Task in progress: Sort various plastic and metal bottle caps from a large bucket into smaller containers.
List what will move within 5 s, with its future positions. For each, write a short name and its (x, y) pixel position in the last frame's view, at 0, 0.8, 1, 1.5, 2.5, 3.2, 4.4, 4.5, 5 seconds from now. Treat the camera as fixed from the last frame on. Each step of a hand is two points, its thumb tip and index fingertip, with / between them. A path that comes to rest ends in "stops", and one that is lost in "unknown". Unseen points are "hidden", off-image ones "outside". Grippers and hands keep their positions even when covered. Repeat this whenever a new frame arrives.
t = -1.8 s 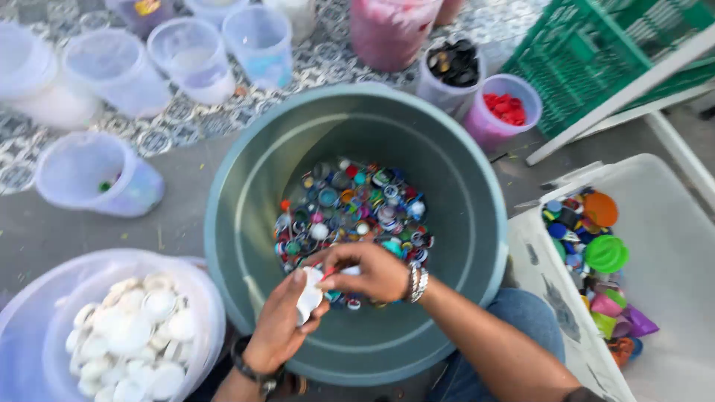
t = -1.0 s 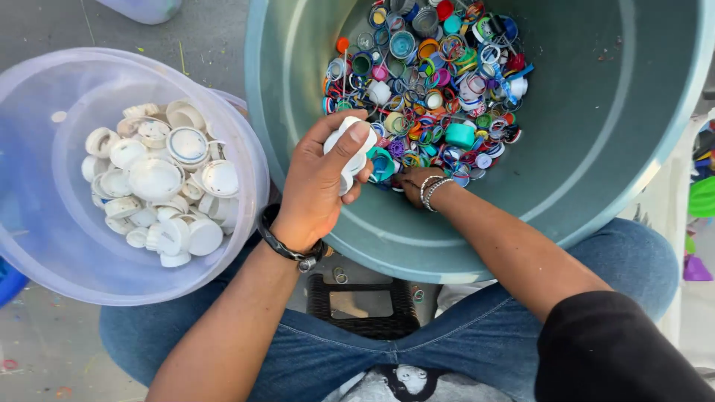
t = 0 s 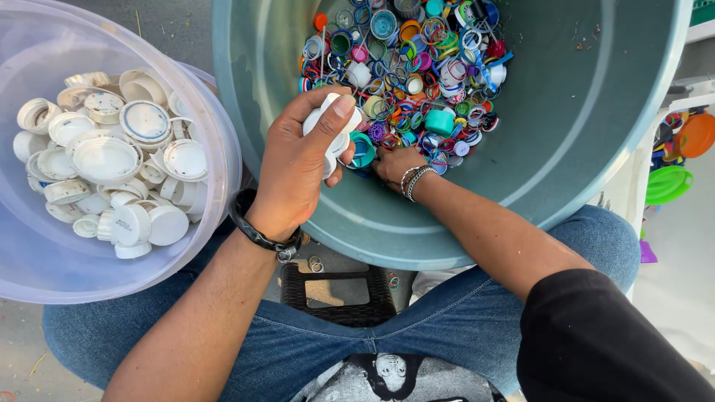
bunch of white bottle caps: (332, 132) outside (56, 129) hidden hidden hidden hidden hidden hidden
handful of white caps and rings: hidden hidden hidden hidden (325, 108) (307, 116) (322, 124) (319, 124) (304, 117)
left hand: (340, 102)/(347, 96) (86, 160)/(6, 99) (58, 142)/outside (349, 166)/(348, 139) (327, 101)/(324, 88) (327, 111)/(321, 94) (348, 123)/(333, 86) (337, 116)/(333, 98) (328, 100)/(331, 121)
right hand: (387, 173)/(384, 169) (367, 114)/(345, 104) (112, 178)/(69, 107) (349, 129)/(346, 108) (376, 168)/(354, 143) (376, 133)/(360, 114) (380, 103)/(376, 94) (387, 117)/(388, 95) (344, 151)/(333, 136)

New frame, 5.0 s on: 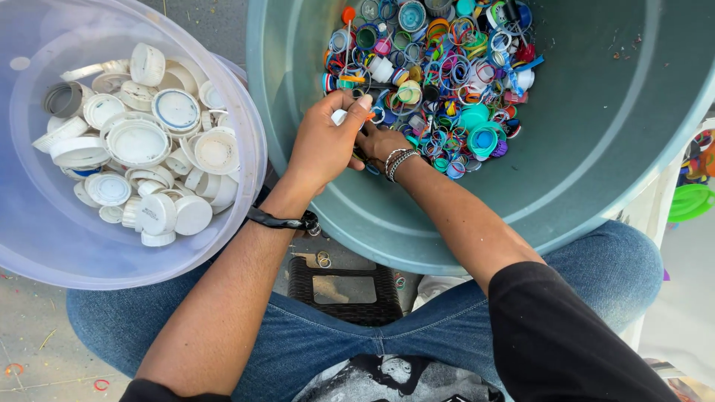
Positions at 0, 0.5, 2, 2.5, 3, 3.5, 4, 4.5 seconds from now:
handful of white caps and rings: (341, 116) (374, 139) (350, 125) (366, 127) (356, 123) (361, 124) (359, 127) (374, 131)
left hand: (367, 101)/(366, 122) (405, 159)/(388, 122) (374, 121)/(372, 115) (390, 130)/(385, 124) (386, 122)/(380, 125) (374, 105)/(381, 92) (377, 114)/(383, 107) (396, 119)/(395, 114)
right hand: (367, 153)/(357, 136) (407, 135)/(405, 120) (379, 141)/(377, 134) (401, 114)/(389, 113) (414, 112)/(411, 104) (401, 100)/(386, 90) (397, 121)/(381, 100) (417, 138)/(401, 109)

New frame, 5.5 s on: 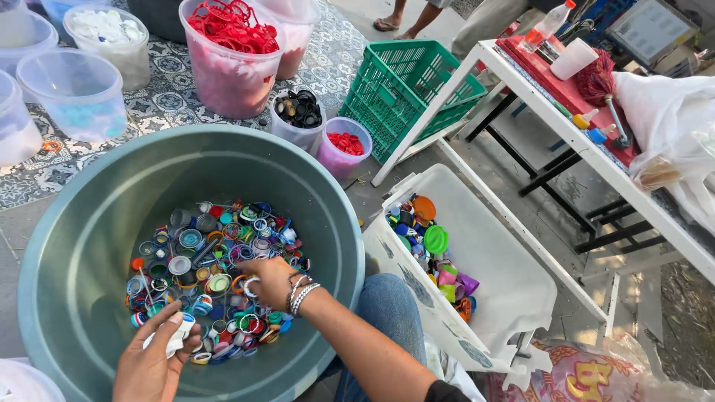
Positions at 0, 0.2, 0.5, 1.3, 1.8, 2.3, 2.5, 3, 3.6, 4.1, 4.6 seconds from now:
handful of white caps and rings: (173, 333) (178, 322) (192, 314) (142, 310) (131, 313) (138, 314) stops
left hand: (177, 320)/(182, 306) (164, 309)/(177, 292) (172, 299)/(197, 287) (143, 299)/(141, 285) (130, 303)/(129, 291) (144, 303)/(141, 291) stops
right hand: (253, 288)/(238, 272) (255, 274)/(258, 261) (206, 298)/(199, 287) (231, 333)/(230, 329) (251, 297)/(251, 285) (245, 311)/(242, 313) (251, 312)/(245, 308) (252, 310)/(254, 307) (248, 328)/(234, 321) (241, 339)/(246, 332) (233, 310)/(239, 306)

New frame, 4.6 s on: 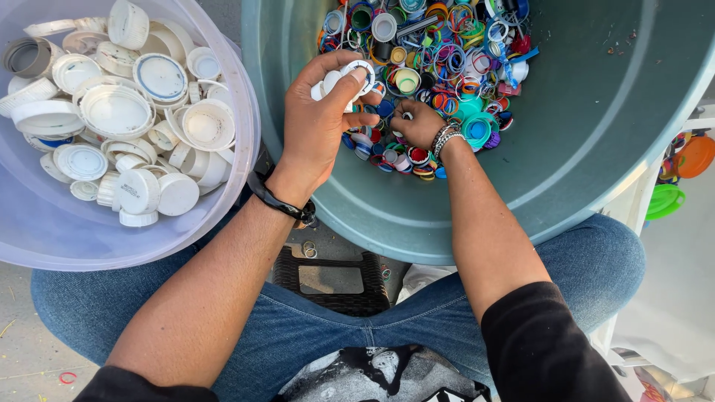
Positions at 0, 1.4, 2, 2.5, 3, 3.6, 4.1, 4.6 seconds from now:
handful of white caps and rings: (344, 83) (386, 128) (389, 120) (379, 112) (403, 133) outside hidden hidden
large white plastic ring: hidden hidden hidden hidden (436, 97) (307, 71) (108, 32) (108, 32)
left hand: (359, 73)/(360, 58) (407, 126)/(413, 110) (409, 118)/(410, 102) (398, 108)/(398, 97) (419, 122)/(425, 104) (54, 159)/outside (396, 213)/(411, 164) (380, 182)/(380, 149)
right hand: (389, 128)/(394, 126) (432, 113)/(429, 127) (447, 81)/(451, 91) (427, 156)/(428, 152) (480, 66)/(436, 85) (29, 129)/(6, 43) (439, 83)/(484, 60) (477, 71)/(492, 62)

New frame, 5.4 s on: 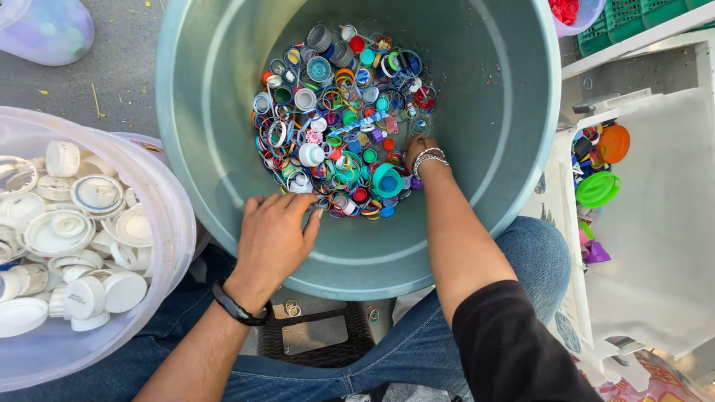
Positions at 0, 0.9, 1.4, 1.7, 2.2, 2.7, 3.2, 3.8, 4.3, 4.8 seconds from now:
few small white caps: hidden hidden (295, 189) (295, 189) (295, 189) (287, 187) (294, 191) (282, 198) stops
left hand: (318, 215)/(312, 203) (309, 204)/(304, 193) (283, 193)/(281, 180) (285, 192)/(280, 181) (290, 193)/(282, 184) (288, 194)/(280, 172) (303, 205)/(289, 176) (286, 198)/(286, 188) (301, 200)/(296, 197) (302, 202)/(299, 197)
right hand: (408, 147)/(405, 144) (381, 153)/(386, 135) (335, 187)/(312, 170) (382, 141)/(385, 122) (372, 146)/(372, 136) (328, 141)/(329, 127) (359, 150)/(352, 133) (380, 101)/(374, 84) (368, 106)/(362, 89) (386, 114)/(378, 97)

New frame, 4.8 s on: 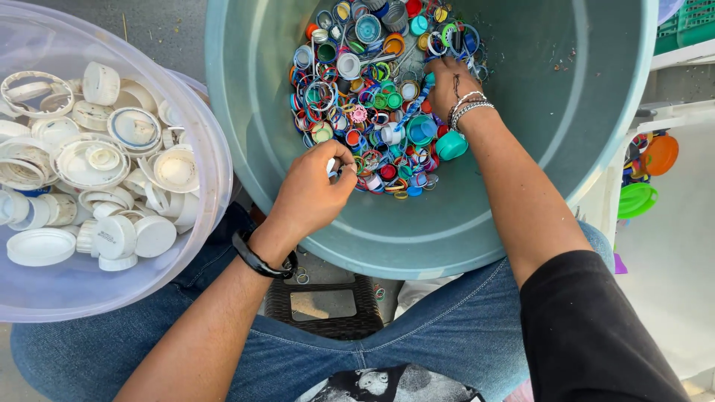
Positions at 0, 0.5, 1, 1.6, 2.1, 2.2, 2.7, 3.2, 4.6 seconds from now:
few small white caps: (332, 168) (333, 166) (347, 170) (333, 164) (338, 165) (336, 171) (336, 157) (338, 170) (329, 176)
left hand: (351, 169)/(347, 164) (357, 166)/(348, 157) (374, 165)/(367, 145) (361, 159)/(341, 150) (327, 129)/(361, 143) (335, 137)/(360, 144) (352, 160)/(338, 131) (346, 168)/(353, 160) (316, 136)/(342, 149)
right hand: (431, 95)/(425, 76) (408, 111)/(404, 94) (390, 130)/(376, 125) (414, 127)/(399, 109) (378, 151)/(364, 109) (393, 136)/(386, 109) (438, 107)/(441, 97) (417, 169)/(417, 151) (376, 153)/(365, 133)

